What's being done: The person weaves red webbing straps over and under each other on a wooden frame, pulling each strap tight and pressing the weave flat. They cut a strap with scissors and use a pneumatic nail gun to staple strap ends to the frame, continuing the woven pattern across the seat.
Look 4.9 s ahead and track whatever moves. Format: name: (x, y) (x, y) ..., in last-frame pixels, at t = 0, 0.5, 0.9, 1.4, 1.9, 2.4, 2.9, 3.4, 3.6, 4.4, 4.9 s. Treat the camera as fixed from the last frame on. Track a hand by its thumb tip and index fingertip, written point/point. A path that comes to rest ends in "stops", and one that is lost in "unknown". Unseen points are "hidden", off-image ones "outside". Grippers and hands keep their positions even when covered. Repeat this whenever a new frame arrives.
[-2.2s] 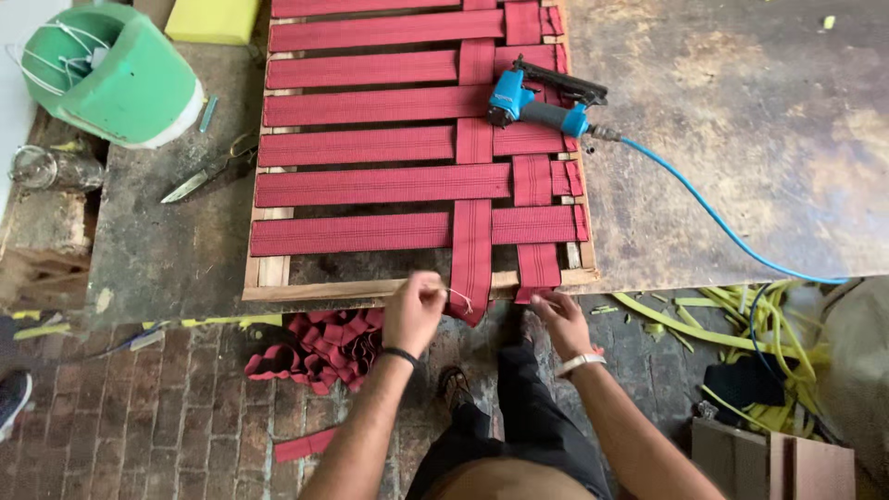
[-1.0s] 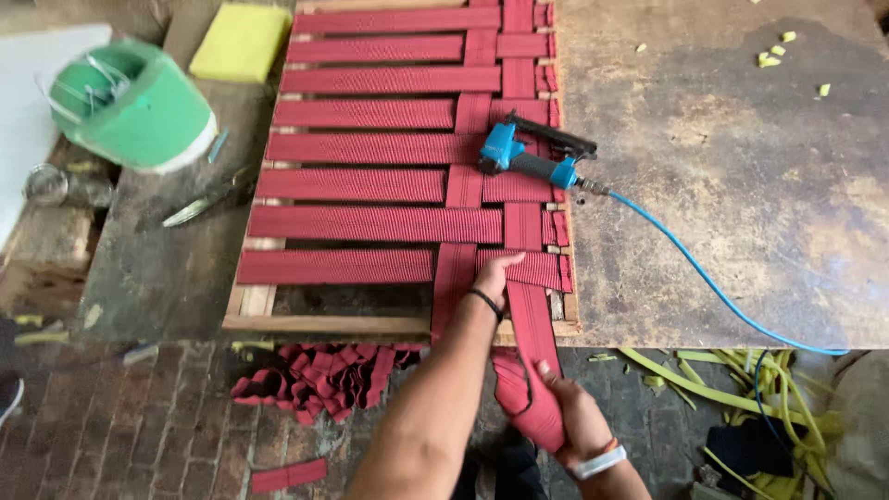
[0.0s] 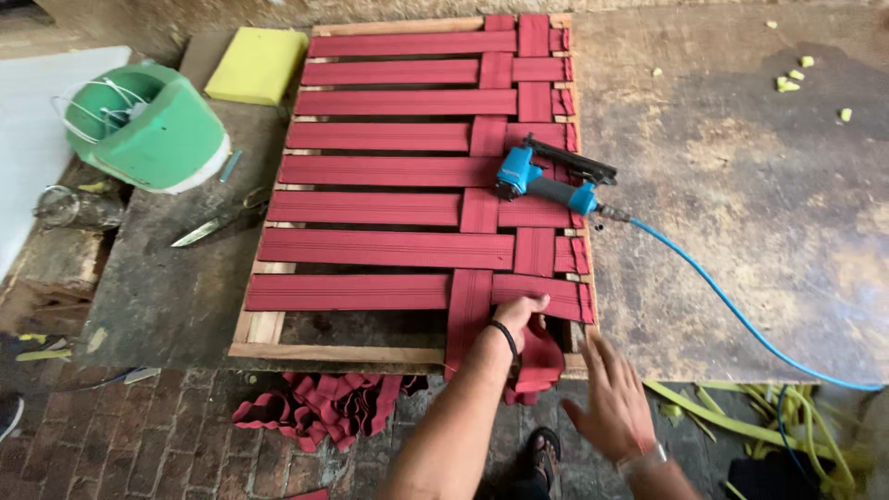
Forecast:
blue pneumatic nail gun: (549, 181) (549, 181) (549, 181) (549, 181) (549, 181) (549, 181) (549, 181) (549, 181) (549, 181) (549, 181) (578, 285)
red webbing strap: (536, 340) (525, 328) (530, 348) (521, 333) (528, 328) (538, 327) (539, 318) (535, 317) (536, 325) (539, 347) (546, 368)
left hand: (553, 293)/(551, 301) (532, 330)/(539, 349) (536, 422)/(546, 446) (516, 377)/(522, 384) (541, 395)/(536, 381) (538, 322)/(560, 341) (553, 339)/(556, 359) (545, 341)/(545, 352) (548, 362)/(551, 388) (549, 375)/(549, 396) (554, 398)/(551, 419)
right hand: (568, 403)/(587, 337) (540, 351)/(547, 286) (554, 336)/(549, 273) (556, 344)/(552, 280) (534, 344)/(525, 352) (538, 351)/(536, 354) (538, 395)/(542, 392) (555, 348)/(533, 277) (562, 352)/(534, 280) (543, 250)/(548, 195) (580, 316)/(589, 273)

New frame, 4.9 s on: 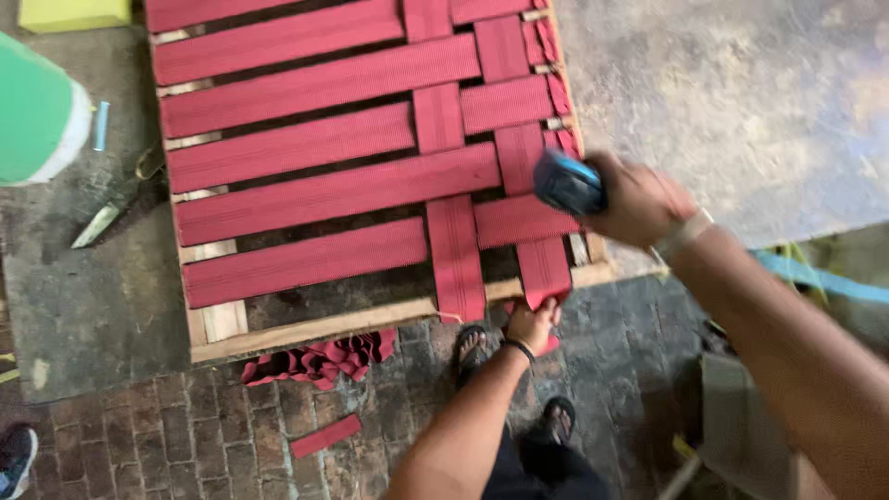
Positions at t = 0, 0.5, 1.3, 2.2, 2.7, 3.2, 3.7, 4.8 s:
blue pneumatic nail gun: (572, 183) (625, 315) (593, 320) (543, 179) (543, 179) (543, 179) (543, 179) (536, 149)
red webbing strap: (543, 267) (551, 264) (564, 258) (545, 266) stops
red webbing strap: (454, 250) (454, 250) (454, 250) (479, 236) (491, 263) (489, 251) (481, 235) (495, 229)
left hand: (555, 293)/(554, 314) (563, 296)/(559, 320) (578, 305)/(576, 306) (462, 200)/(467, 212) (473, 158)/(493, 163) (468, 151)/(475, 162) (497, 277)/(511, 302) (510, 279)/(515, 302)
right hand: (576, 214)/(581, 161) (612, 336)/(630, 335) (578, 340)/(606, 335) (481, 261)/(505, 259) (504, 325)/(506, 338) (525, 279)/(520, 220) (516, 261)/(508, 191) (512, 194)/(537, 129)

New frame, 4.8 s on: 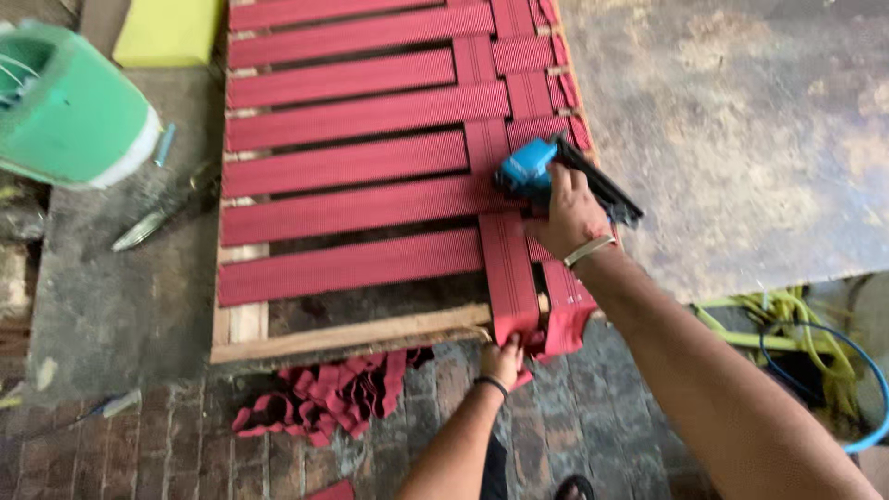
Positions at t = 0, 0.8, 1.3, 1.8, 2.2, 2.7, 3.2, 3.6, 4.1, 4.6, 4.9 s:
blue pneumatic nail gun: (556, 178) (596, 360) (584, 354) (554, 353) (589, 320) (526, 169) (523, 180) stops
red webbing strap: (508, 271) (521, 284) (526, 282) (534, 278) (524, 280) (501, 260) stops
left hand: (522, 322)/(526, 347) (535, 338)/(526, 335) (540, 339)/(530, 330) (537, 343)/(534, 349) (544, 337)/(555, 360) (487, 332)/(490, 343) (606, 317)/(584, 257) (638, 362)/(644, 314) (607, 360)/(605, 330) (520, 341)/(495, 297) (497, 344)/(483, 327)
right hand: (528, 230)/(553, 171) (589, 401)/(602, 414) (573, 395)/(576, 382) (543, 391)/(561, 392) (583, 357)/(601, 363) (532, 195)/(500, 167) (655, 359)/(648, 338) (662, 437)/(660, 420) (673, 401)/(666, 384) (572, 292)/(562, 280) (513, 299)/(503, 288)

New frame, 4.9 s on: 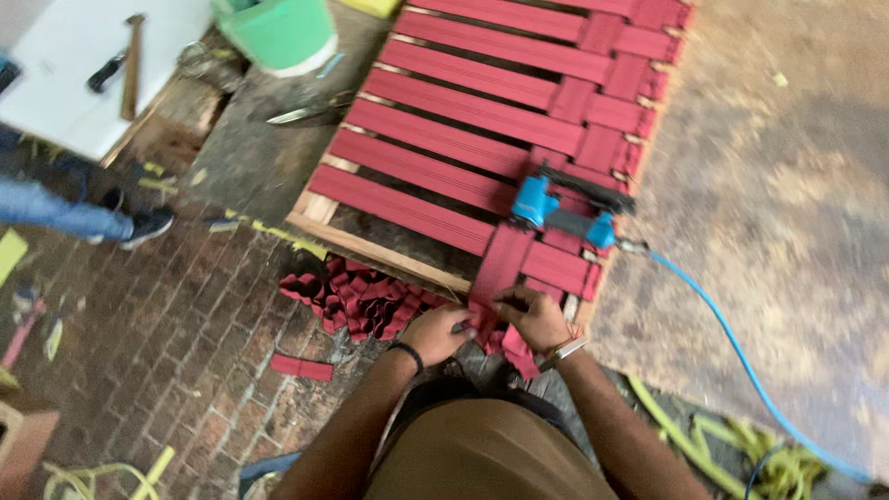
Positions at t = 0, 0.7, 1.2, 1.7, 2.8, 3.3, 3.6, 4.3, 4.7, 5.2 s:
large metal scissors: (311, 110) (311, 110) (325, 118) (294, 129) (667, 441) (588, 353) (579, 349) (568, 349) (541, 332) (527, 326)
red webbing strap: (543, 292) (543, 292) (543, 292) (543, 292) (541, 316) (539, 314) (536, 311) (533, 299) stops
left hand: (470, 335)/(470, 318) (327, 194)/(335, 192) (325, 143)/(319, 116) (297, 165)/(298, 169) (527, 354)/(515, 331) (514, 350)/(509, 344) (515, 349)/(510, 343) (469, 325)/(478, 328) (487, 331)/(480, 330) (477, 333)/(473, 329)
right hand: (499, 309)/(498, 297) (397, 211)/(419, 175) (385, 213)/(424, 175) (379, 219)/(408, 166) (668, 478)/(684, 467) (622, 396)/(639, 395) (609, 387)/(626, 387) (600, 391)/(620, 395) (557, 369)/(562, 330) (552, 363)/(576, 366)

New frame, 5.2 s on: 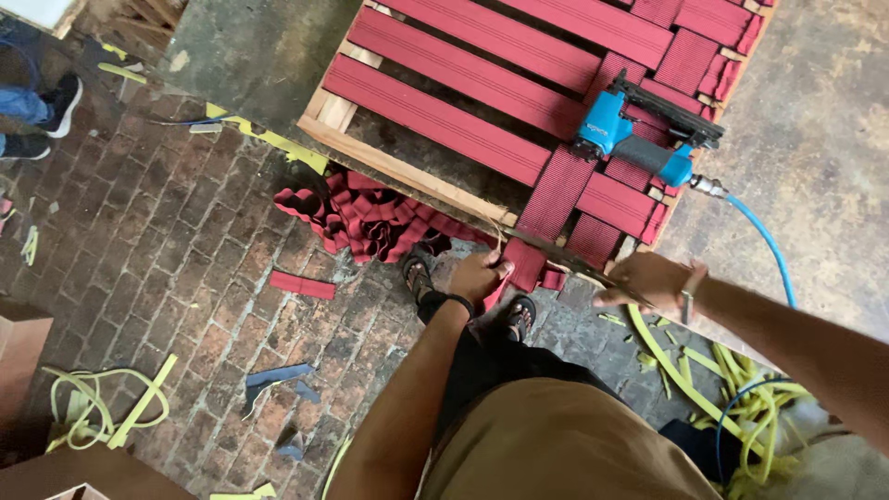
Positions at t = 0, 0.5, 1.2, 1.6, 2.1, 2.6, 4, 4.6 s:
large metal scissors: (576, 264) (573, 261) (590, 256) (571, 246) (520, 247) (358, 73) (287, 21) (287, 21)
red webbing strap: hidden (508, 276) (499, 275) (508, 276) (504, 296) (399, 171) (437, 72) (433, 97)
red webbing strap: hidden hidden hidden hidden hidden hidden (543, 226) (622, 232)
left hand: (508, 265)/(502, 260) (498, 275)/(490, 276) (487, 250)/(482, 260) (500, 250)/(489, 269) (508, 267)/(490, 282) (382, 149)/(397, 148) outside (444, 170)/(461, 127)
right hand: (594, 303)/(615, 306) (600, 292)/(615, 300) (624, 263)/(653, 280) (604, 261)/(637, 278) (557, 282)/(573, 275) (372, 112)/(385, 128) (533, 243)/(573, 235) (597, 243)/(641, 231)

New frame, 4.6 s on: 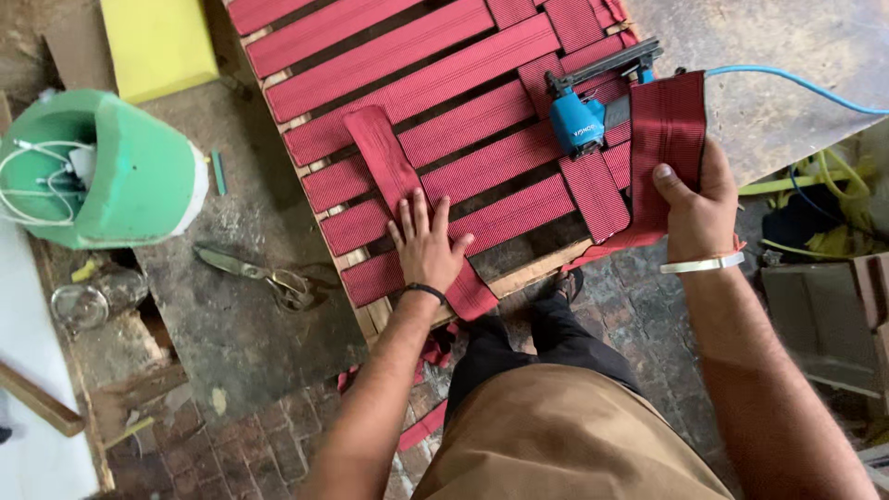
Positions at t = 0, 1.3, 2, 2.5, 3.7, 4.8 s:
red webbing strap: (406, 201) (394, 239) (392, 247) (378, 223) stops
red webbing strap: (667, 146) (574, 200) (586, 240) (542, 216) (555, 270) (546, 259)
left hand: (467, 238)/(445, 198) (373, 138)/(354, 140) (357, 167)/(342, 161) (479, 202)/(477, 191) (510, 213)/(518, 206) (507, 206)/(503, 206)
right hand: (657, 172)/(680, 132) (580, 210)/(583, 185) (595, 247)/(592, 220) (542, 207)/(535, 191) (570, 257)/(557, 253) (549, 250)/(544, 241)

